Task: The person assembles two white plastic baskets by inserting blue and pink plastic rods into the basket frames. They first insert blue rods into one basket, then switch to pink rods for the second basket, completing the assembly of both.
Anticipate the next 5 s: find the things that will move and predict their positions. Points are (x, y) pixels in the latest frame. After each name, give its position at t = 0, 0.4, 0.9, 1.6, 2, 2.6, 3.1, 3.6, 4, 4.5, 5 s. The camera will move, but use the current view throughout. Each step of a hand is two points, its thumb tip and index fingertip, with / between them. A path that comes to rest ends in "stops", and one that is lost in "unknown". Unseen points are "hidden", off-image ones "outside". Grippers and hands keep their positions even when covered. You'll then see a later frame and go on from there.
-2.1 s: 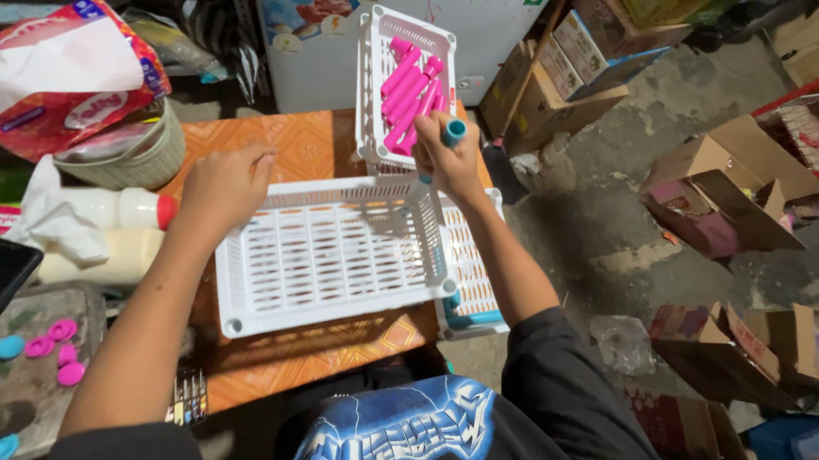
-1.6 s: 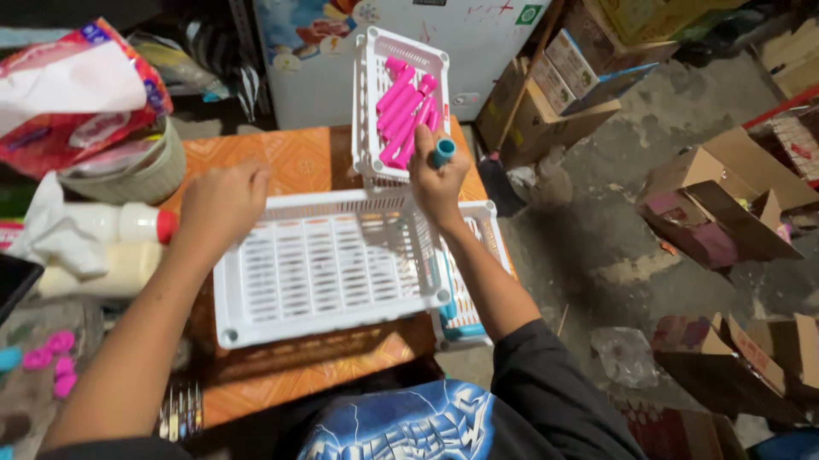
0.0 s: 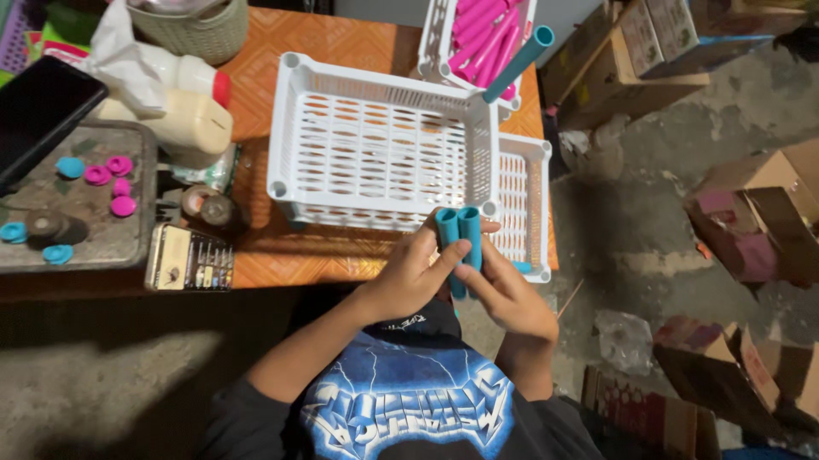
teal plastic rod: (450, 249) (253, 12) (276, 1) outside (282, 22) stops
teal plastic rod: (471, 240) (545, 231) (567, 232) (578, 240) (442, 252) (221, 156) (230, 178) (260, 183) (254, 150) stops
teal plastic rod: (521, 267) (521, 267) (521, 267) (521, 267) (521, 267) (521, 267) (521, 267) (521, 267) (521, 267) (497, 242) (556, 172)
left hand: (465, 242)/(480, 217) outside outside/(287, 27) outside (462, 268)/(466, 232) (237, 124)/(238, 153) (265, 149)/(260, 178) (284, 156)/(278, 183) (248, 193)/(254, 201) (388, 216)/(377, 226) (415, 203)/(426, 178)
right hand: (464, 270)/(453, 238) (517, 235)/(520, 221) (569, 229)/(565, 212) (573, 243)/(568, 219) (428, 273)/(427, 240) (537, 244)/(537, 241) (556, 230)/(559, 230) (550, 228)/(555, 226) (566, 216)/(544, 233) (500, 257)/(499, 245) (546, 198)/(542, 173)

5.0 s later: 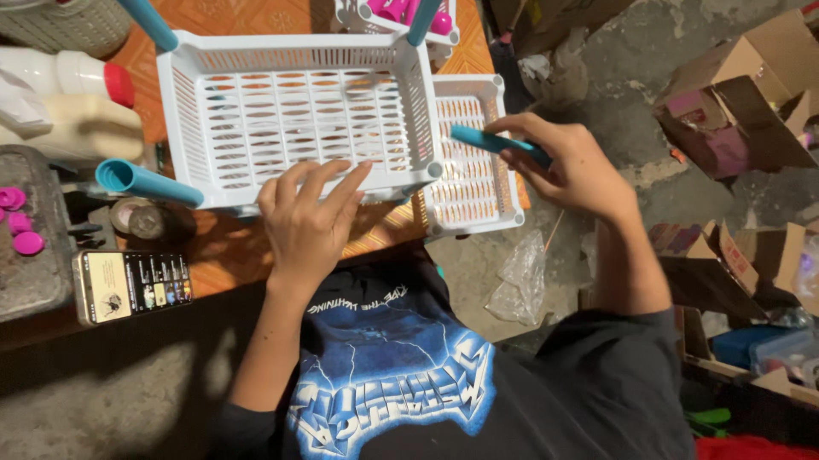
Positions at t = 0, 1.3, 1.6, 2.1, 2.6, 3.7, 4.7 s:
large white basket with red label: (471, 160) (471, 160) (471, 160) (476, 157) outside (250, 2) (258, 15)
teal plastic rod: (499, 144) (445, 157) stops
left hand: (361, 192)/(366, 163) (352, 186)/(349, 178) (352, 194)/(359, 170) (333, 205)/(344, 183) (157, 226)/(119, 210) (152, 187)/(58, 137) (158, 173)/(57, 143)
right hand: (505, 160)/(495, 133) (438, 167)/(442, 116) (446, 177)/(458, 157) (441, 203)/(451, 191) (643, 87)/(646, 71) (414, 93)/(390, 77) (410, 129)/(378, 108)

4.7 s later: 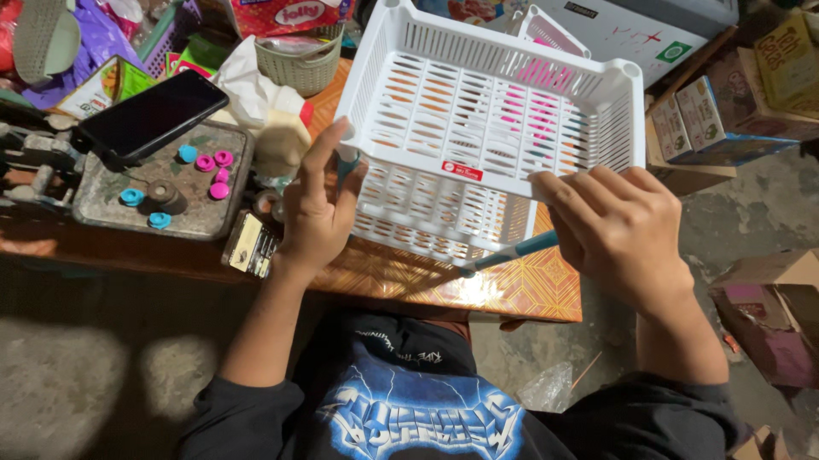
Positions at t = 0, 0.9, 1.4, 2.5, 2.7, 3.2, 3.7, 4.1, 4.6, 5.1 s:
two-tier white basket rack: (439, 215) (439, 215) (439, 215) (439, 215) (439, 215) (445, 242) (483, 235) (501, 234) (501, 171) (493, 173)
large white basket with red label: (493, 102) (503, 116) (511, 111) (499, 123) (499, 123) (488, 146) (497, 117) (496, 110) stops
teal plastic rod: (346, 166) (346, 166) (346, 166) (346, 166) (346, 166) (342, 125) hidden hidden hidden hidden
teal plastic rod: (531, 245) (531, 245) (531, 245) (531, 245) (531, 245) (511, 281) (414, 232) hidden hidden hidden
left hand: (365, 170)/(341, 129) (463, 209)/(471, 175) (657, 229)/(659, 223) (469, 49)/outside (458, 80)/(479, 2) (440, 198)/(450, 166) (416, 89)/(420, 62) (452, 232)/(472, 225) (534, 229)/(553, 199) (501, 236)/(502, 213)
right hand: (555, 196)/(542, 175) (558, 248)/(606, 216) (560, 237)/(568, 219) (550, 237)/(539, 229) (546, 236)/(536, 230) (503, 278)/(510, 267) (417, 281)/(441, 236) (590, 253)/(587, 249) (629, 212)/(582, 214) (616, 214)/(589, 194)

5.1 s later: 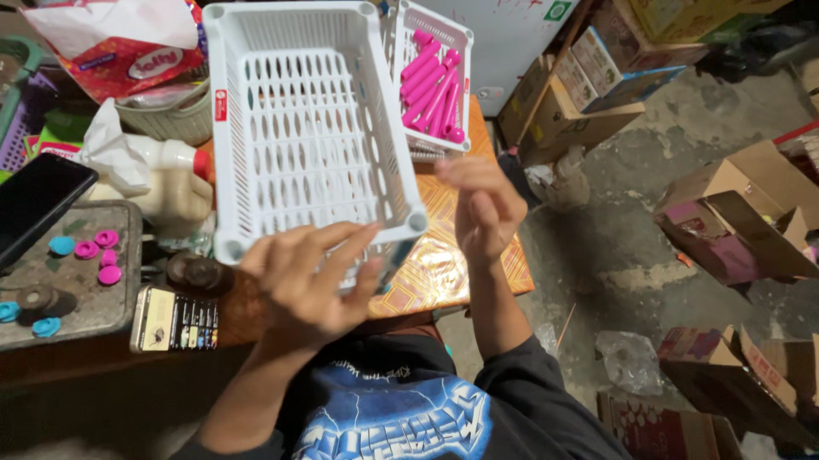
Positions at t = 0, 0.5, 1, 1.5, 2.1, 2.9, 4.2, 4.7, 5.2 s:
two-tier white basket rack: (339, 198) (358, 236) (372, 244) (360, 246) (362, 243) (339, 202) (310, 168) stops
large white basket with red label: (314, 134) (312, 157) (322, 170) (313, 161) (305, 158) (299, 94) (293, 100) hidden hidden
stacked white baskets holding pink rods: (431, 83) (431, 83) (431, 83) (431, 83) (434, 68) (503, 179) (378, 257) (371, 262) (369, 274)
small white slotted basket: hidden hidden hidden hidden hidden (455, 195) (331, 277) (320, 280) hidden
pink plastic foot cap: (454, 134) (454, 134) (454, 134) (454, 134) (455, 131) (543, 224) (442, 295) (434, 310) (424, 329)
pink plastic foot cap: (422, 38) (422, 38) (422, 38) (422, 38) (420, 35) (484, 131) (348, 201) (344, 207) (343, 211)
pink plastic foot cap: (452, 57) (452, 57) (452, 57) (452, 57) (450, 55) (513, 139) (389, 203) (391, 210) (385, 220)
left hand: (374, 255)/(369, 231) (193, 231)/(232, 233) (240, 247)/(249, 253) (249, 303)/(232, 264) (320, 306)/(327, 294) (283, 235)/(277, 230) (251, 219)/(229, 201) (301, 324)/(303, 330) (326, 320)/(331, 297)
right hand: (481, 193)/(454, 182) (511, 105)/(479, 96) (515, 106)/(481, 123) (539, 101)/(503, 112) (419, 162)/(418, 144) (511, 258)/(514, 253) (430, 346)/(425, 333) (472, 284)/(474, 292) (416, 278)/(411, 276)

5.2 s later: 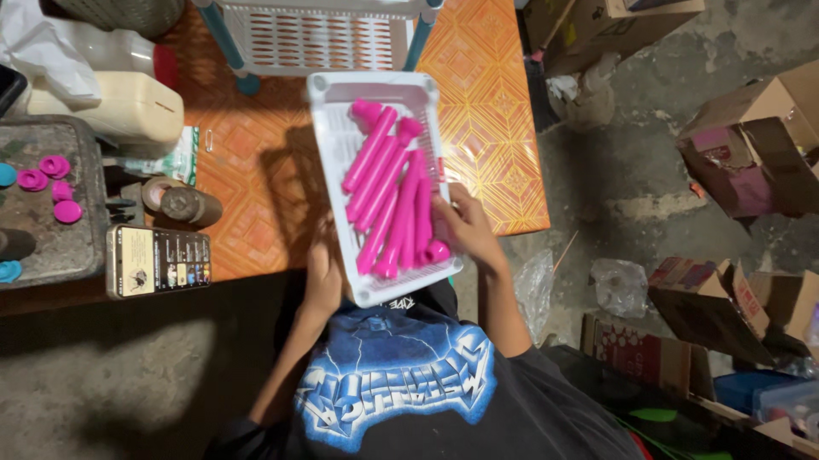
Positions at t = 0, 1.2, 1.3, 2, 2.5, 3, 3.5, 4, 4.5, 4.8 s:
stacked white baskets holding pink rods: (386, 189) (477, 206) (509, 199) (520, 153) (508, 144) stops
small white slotted basket: hidden (380, 171) (393, 175) (325, 168) (344, 188) (340, 177) (336, 170) (336, 173) stops
pink plastic foot cap: (438, 252) (515, 271) (537, 271) (543, 220) (532, 208) (542, 200) (439, 157) (436, 166) (442, 174) (442, 174)
pink plastic foot cap: (363, 112) (455, 125) (491, 123) (513, 100) (503, 92) (503, 92) (503, 92) (503, 92) (502, 98) (507, 82)
pink plastic foot cap: (409, 129) (489, 140) (523, 141) (541, 118) (526, 103) stops
pink plastic foot cap: hidden (475, 286) (498, 280) (506, 215) (492, 207) stops
left hand: (338, 234)/(343, 209) (410, 255)/(419, 223) (431, 258)/(440, 220) (302, 230)/(304, 231) (270, 222)/(273, 203) (291, 211)/(259, 190) (293, 205)/(246, 186) (293, 206)/(249, 186) stops
right hand: (435, 199)/(429, 196) (515, 215)/(502, 207) (541, 217)/(529, 210) (553, 173)/(542, 173) (556, 166)/(564, 160) (523, 208)/(535, 186) (441, 175)/(435, 165) (433, 171)/(437, 169) (491, 109)/(496, 90) (500, 86)/(509, 73)

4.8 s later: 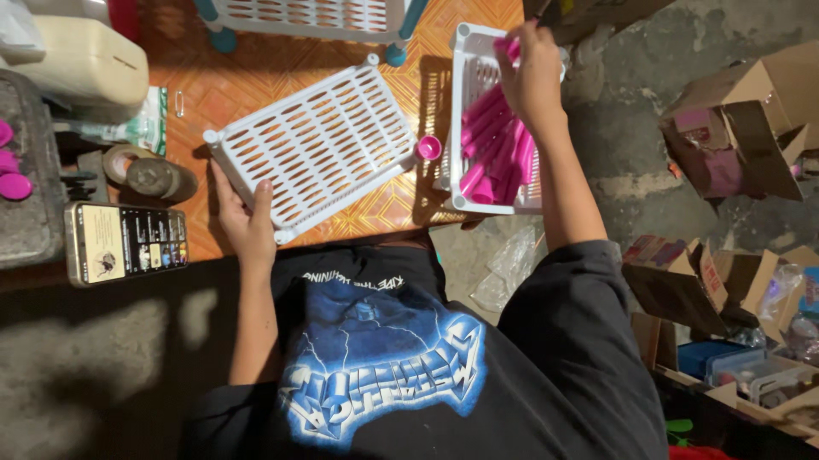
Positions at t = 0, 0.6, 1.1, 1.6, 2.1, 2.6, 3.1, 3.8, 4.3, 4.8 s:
small white slotted basket: (314, 149) (324, 161) (324, 166) (324, 161) (323, 161) (335, 154) (336, 159) (327, 154) (317, 140) (312, 139)
pink plastic foot cap: (429, 148) (436, 172) (439, 178) (434, 168) (429, 167) (435, 159) (442, 163) (439, 156) (426, 144) (423, 146)
pink plastic foot cap: (507, 50) (398, 66) (401, 77) (388, 69) (379, 69) (371, 70) (392, 67) (394, 57) (361, 49) (358, 46)
pink plastic foot cap: (528, 77) (528, 77) (528, 77) (510, 61) (266, 81) (171, 141) (219, 131) (223, 132) (191, 128) (187, 128)
pink plastic foot cap: (482, 193) (482, 193) (482, 193) (482, 193) (482, 193) (482, 193) (482, 193) (502, 174) (280, 230) (265, 234)
left hand: (266, 185)/(219, 160) (273, 188)/(228, 158) (275, 189)/(228, 157) (272, 185)/(224, 156) (268, 184)/(220, 156) (268, 191)/(259, 189) (273, 183)/(237, 156) (274, 184)/(225, 156) (265, 176)/(213, 149) (264, 178)/(231, 149)
right hand: (497, 52)/(508, 38) (391, 82)/(389, 58) (391, 92)/(395, 65) (513, 64)/(519, 48) (327, 90)/(305, 75) (222, 149)/(213, 140) (311, 177)/(285, 140) (501, 161)/(494, 151) (284, 222)/(279, 213) (272, 235)/(262, 224)

